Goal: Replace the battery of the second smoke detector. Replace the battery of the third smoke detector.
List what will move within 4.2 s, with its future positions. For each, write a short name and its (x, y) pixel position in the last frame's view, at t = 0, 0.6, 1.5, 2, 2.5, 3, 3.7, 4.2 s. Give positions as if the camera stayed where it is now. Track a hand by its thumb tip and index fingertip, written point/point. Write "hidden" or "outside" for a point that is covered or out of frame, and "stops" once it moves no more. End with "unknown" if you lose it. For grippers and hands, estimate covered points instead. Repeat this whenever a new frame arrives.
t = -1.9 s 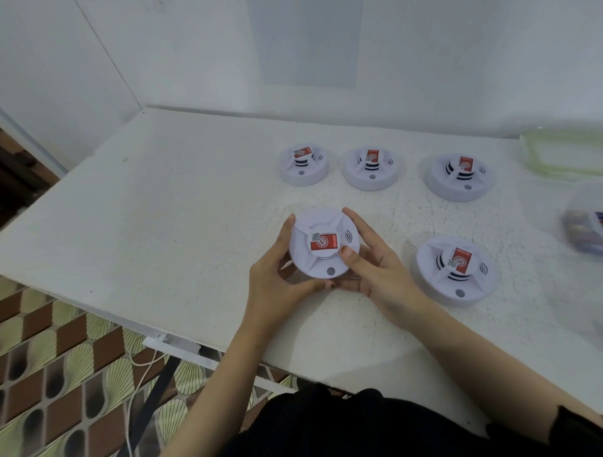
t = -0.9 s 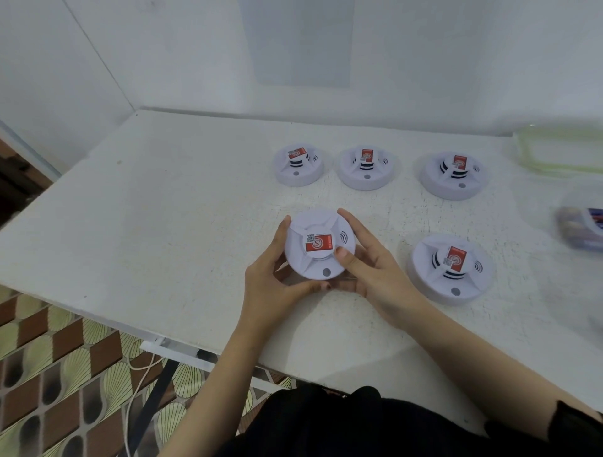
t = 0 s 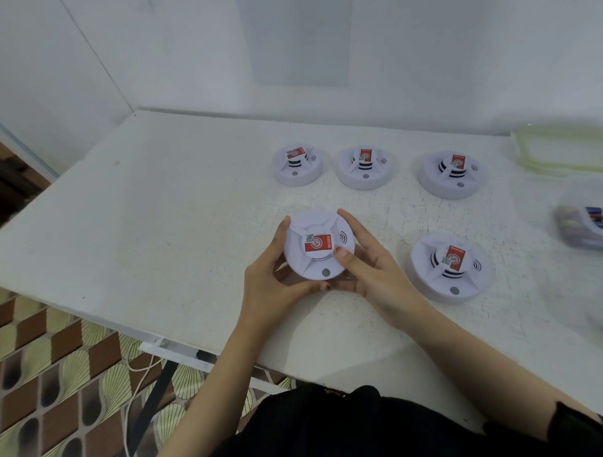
white round smoke detector: (319, 244) (335, 257) (347, 261) stops
white round smoke detector: (451, 173) (451, 173) (457, 167) (466, 146) (493, 153) (573, 224) outside outside
white detector mounting plate: hidden hidden hidden hidden (490, 160) (541, 224) outside (598, 267)
left hand: (325, 279)/(291, 219) (341, 297)/(322, 227) (437, 199)/(430, 160) (468, 135)/(421, 150) (460, 145)/(480, 157) (499, 265)/(513, 176) (576, 317)/(581, 211) (563, 324)/(546, 219)
right hand: (335, 247)/(337, 210) (328, 290)/(351, 230) (440, 194)/(479, 152) (449, 169)/(495, 111) (442, 204)/(501, 110) (525, 283)/(529, 173) outside (587, 306)/(575, 223)

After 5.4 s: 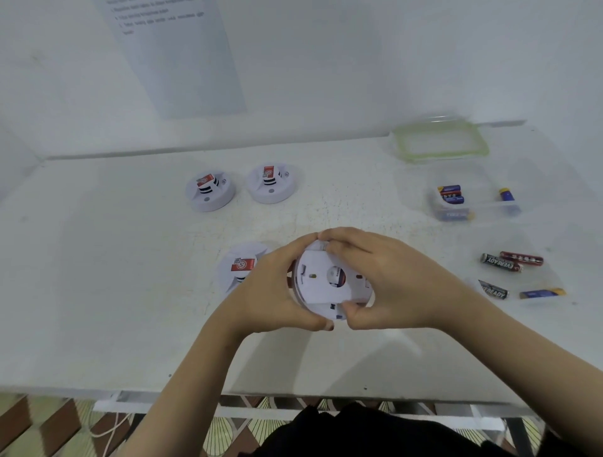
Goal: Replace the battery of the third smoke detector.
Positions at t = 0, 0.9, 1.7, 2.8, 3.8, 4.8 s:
white round smoke detector: (330, 278) (310, 245) (457, 241) (503, 236) (499, 223) (495, 218)
white detector mounting plate: (334, 277) (372, 336) (402, 328) stops
red Huahong battery: hidden (332, 244) (332, 244) (531, 234) (553, 215) outside
left hand: (328, 322)/(333, 241) (322, 290)/(303, 209) (480, 290)/(443, 202) (529, 278)/(485, 195) (530, 260)/(470, 186) (523, 255)/(473, 180)
right hand: (346, 304)/(326, 252) (372, 358)/(369, 315) (501, 244)/(482, 215) (520, 233)/(525, 214) (525, 218)/(521, 198) (555, 239)/(540, 229)

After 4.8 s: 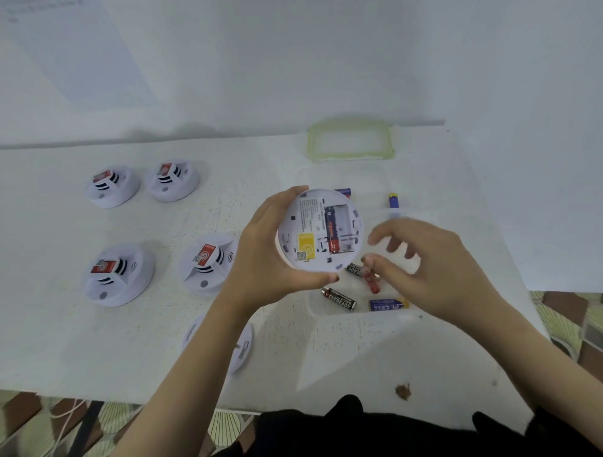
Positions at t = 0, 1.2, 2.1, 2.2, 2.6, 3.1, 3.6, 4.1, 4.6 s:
white round smoke detector: (320, 231) (347, 250) (347, 254) (347, 253) (336, 231) (306, 208) (296, 182) (296, 178) (318, 183)
red Huahong battery: (371, 280) (345, 294) stops
blue and red battery: (332, 230) (354, 249) (356, 255) (356, 253) (351, 241) (372, 290) (393, 285) stops
blue and yellow battery: hidden hidden hidden hidden hidden hidden (336, 206) (339, 206) (354, 157)
left hand: (338, 271)/(308, 189) (363, 292)/(338, 207) (363, 297)/(341, 212) (362, 296)/(338, 211) (357, 270)/(330, 193) (331, 243)/(287, 176) (320, 211)/(270, 152) (321, 204)/(274, 150) (342, 208)/(303, 152)
right hand: (366, 255)/(365, 243) (362, 267)/(354, 210) (363, 273)/(351, 214) (366, 268)/(355, 216) (352, 258)/(345, 227) (378, 271)/(376, 274) (347, 197)/(334, 196) (347, 201)/(343, 198) (352, 164)/(360, 138)

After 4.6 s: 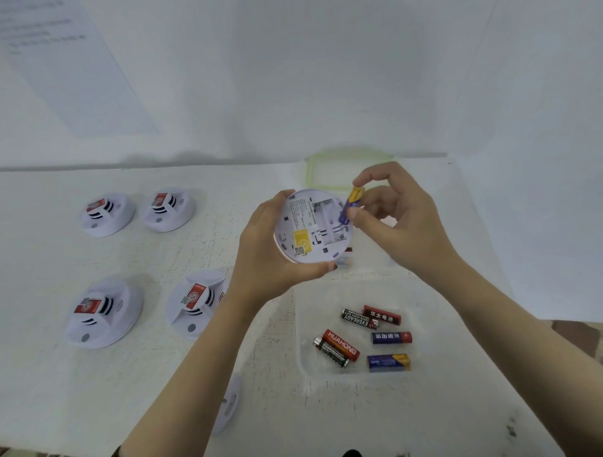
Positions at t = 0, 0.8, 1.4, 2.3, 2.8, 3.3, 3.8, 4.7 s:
white round smoke detector: (313, 227) (328, 245) (335, 243) (316, 228) (319, 227) (318, 230) (314, 245) (289, 281)
blue and yellow battery: (351, 204) (358, 233) (358, 240) (336, 224) stops
blue and yellow battery: hidden hidden hidden hidden (390, 235) (371, 199) (323, 239) (302, 278)
left hand: (337, 256)/(298, 193) (356, 283)/(315, 207) (358, 278)/(315, 204) (341, 258)/(304, 196) (342, 259)/(307, 197) (343, 261)/(309, 198) (344, 273)/(311, 214) (314, 326)/(264, 235)
right hand: (348, 211)/(357, 187) (354, 228)/(345, 221) (357, 215)/(345, 205) (404, 227)/(384, 218) (392, 235)/(379, 231) (373, 200)/(383, 185) (337, 264)/(322, 247) (309, 305)/(310, 238)

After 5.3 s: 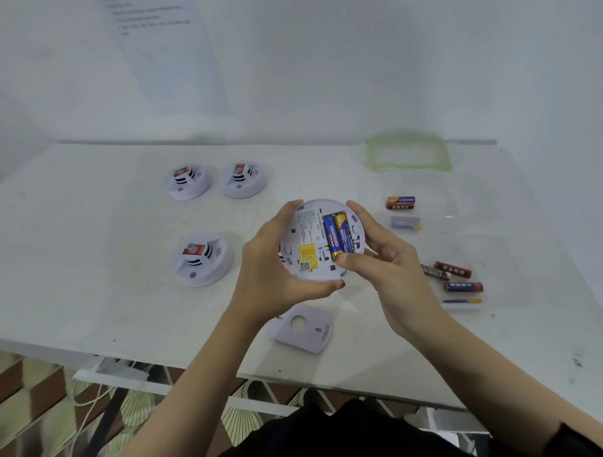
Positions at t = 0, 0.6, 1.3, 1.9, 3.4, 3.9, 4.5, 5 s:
white round smoke detector: (322, 239) (258, 259) (226, 263) (246, 262) (257, 234) (249, 252) (253, 263) (253, 273)
white detector mounting plate: (300, 327) (300, 327) (302, 284) (260, 263) hidden hidden hidden hidden
left hand: (343, 277)/(305, 205) (276, 292)/(249, 227) (238, 300)/(217, 234) (251, 300)/(237, 228) (266, 270)/(241, 204) (259, 280)/(238, 223) (261, 294)/(244, 236) (260, 306)/(246, 247)
right hand: (339, 261)/(343, 207) (273, 271)/(272, 229) (265, 303)/(280, 258) (243, 286)/(226, 242) (257, 256)/(279, 204) (246, 282)/(265, 220) (249, 295)/(264, 235) (249, 305)/(266, 244)

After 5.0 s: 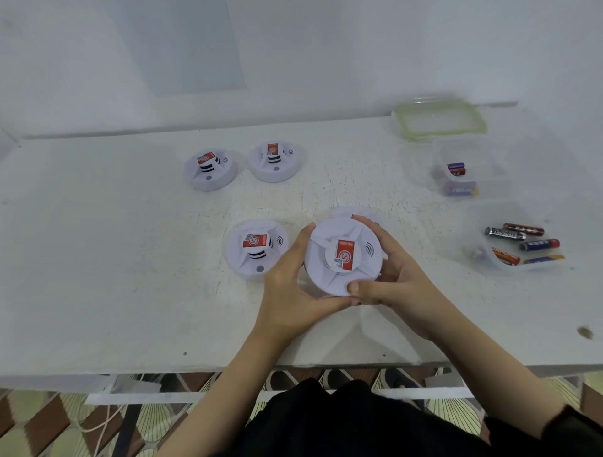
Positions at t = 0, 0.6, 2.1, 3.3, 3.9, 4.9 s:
white round smoke detector: (344, 256) (345, 264) (347, 269) (347, 270) (347, 270) (333, 157)
left hand: (362, 290)/(332, 229) (361, 298)/(332, 233) (362, 302)/(335, 240) (363, 305)/(337, 243) (362, 301)/(340, 241) (253, 205)/(255, 188)
right hand: (350, 291)/(348, 224) (359, 274)/(357, 227) (364, 280)/(359, 235) (362, 280)/(358, 236) (365, 281)/(359, 234) (330, 179)/(338, 144)

